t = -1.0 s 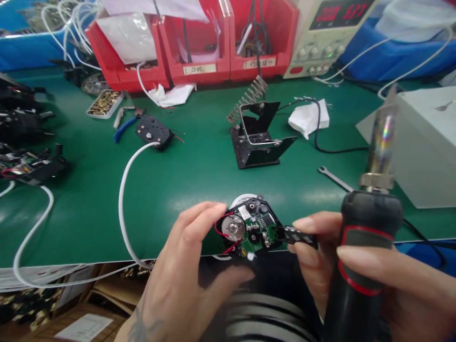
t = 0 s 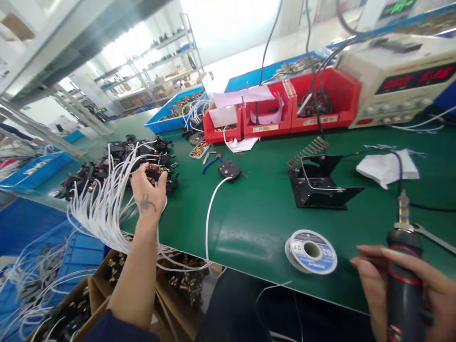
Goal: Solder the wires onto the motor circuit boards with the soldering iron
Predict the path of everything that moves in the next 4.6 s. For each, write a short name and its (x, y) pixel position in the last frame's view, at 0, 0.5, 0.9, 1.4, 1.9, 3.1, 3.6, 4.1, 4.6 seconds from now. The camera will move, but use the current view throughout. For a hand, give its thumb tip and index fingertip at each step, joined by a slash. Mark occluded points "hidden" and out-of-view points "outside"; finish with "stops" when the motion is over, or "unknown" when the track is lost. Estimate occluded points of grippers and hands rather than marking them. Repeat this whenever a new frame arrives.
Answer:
black and red soldering iron: (405, 276) (401, 280) (409, 291) (413, 298) (417, 308) (378, 287) (375, 281) (376, 280) (395, 285)
black motor circuit board with white cable: (229, 170) (229, 170) (237, 165) (321, 246) (321, 251) (319, 248) stops
left hand: (161, 169)/(149, 164) (213, 167)/(207, 166) (238, 171)/(232, 156) (299, 263)/(327, 267) (312, 266)/(315, 258) (293, 243)/(284, 235) (305, 255)/(313, 231) (315, 263)/(321, 260) (305, 252)/(312, 252)
right hand: (351, 261)/(366, 256) (348, 259)/(366, 248) (358, 263)/(382, 254) (351, 280)/(388, 266) (359, 284)/(389, 275) (342, 281)/(344, 254) (341, 276)/(341, 249) (340, 273)/(345, 250) (350, 282)/(361, 257)

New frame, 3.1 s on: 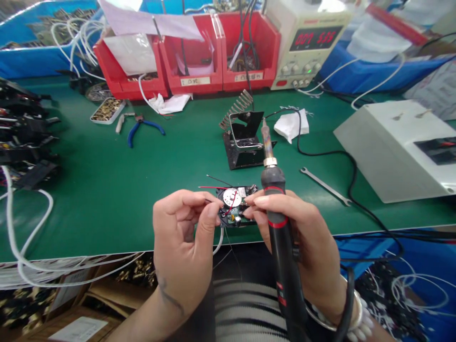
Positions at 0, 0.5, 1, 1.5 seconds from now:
black and red soldering iron: (279, 223) (278, 218) (278, 218) (289, 219)
left hand: (216, 205)/(201, 200) (226, 214)/(231, 188) (236, 218)/(240, 215) (228, 210)/(232, 209)
right hand: (257, 226)/(256, 203) (256, 221)/(254, 200) (255, 220)/(257, 199) (261, 226)/(267, 203)

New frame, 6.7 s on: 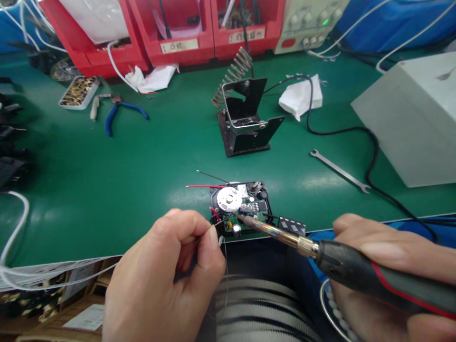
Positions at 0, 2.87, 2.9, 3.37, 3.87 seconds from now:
left hand: (205, 232)/(207, 246) (203, 226)/(207, 242) (203, 226)/(207, 242) (222, 242)/(217, 235) (228, 220)/(244, 218)

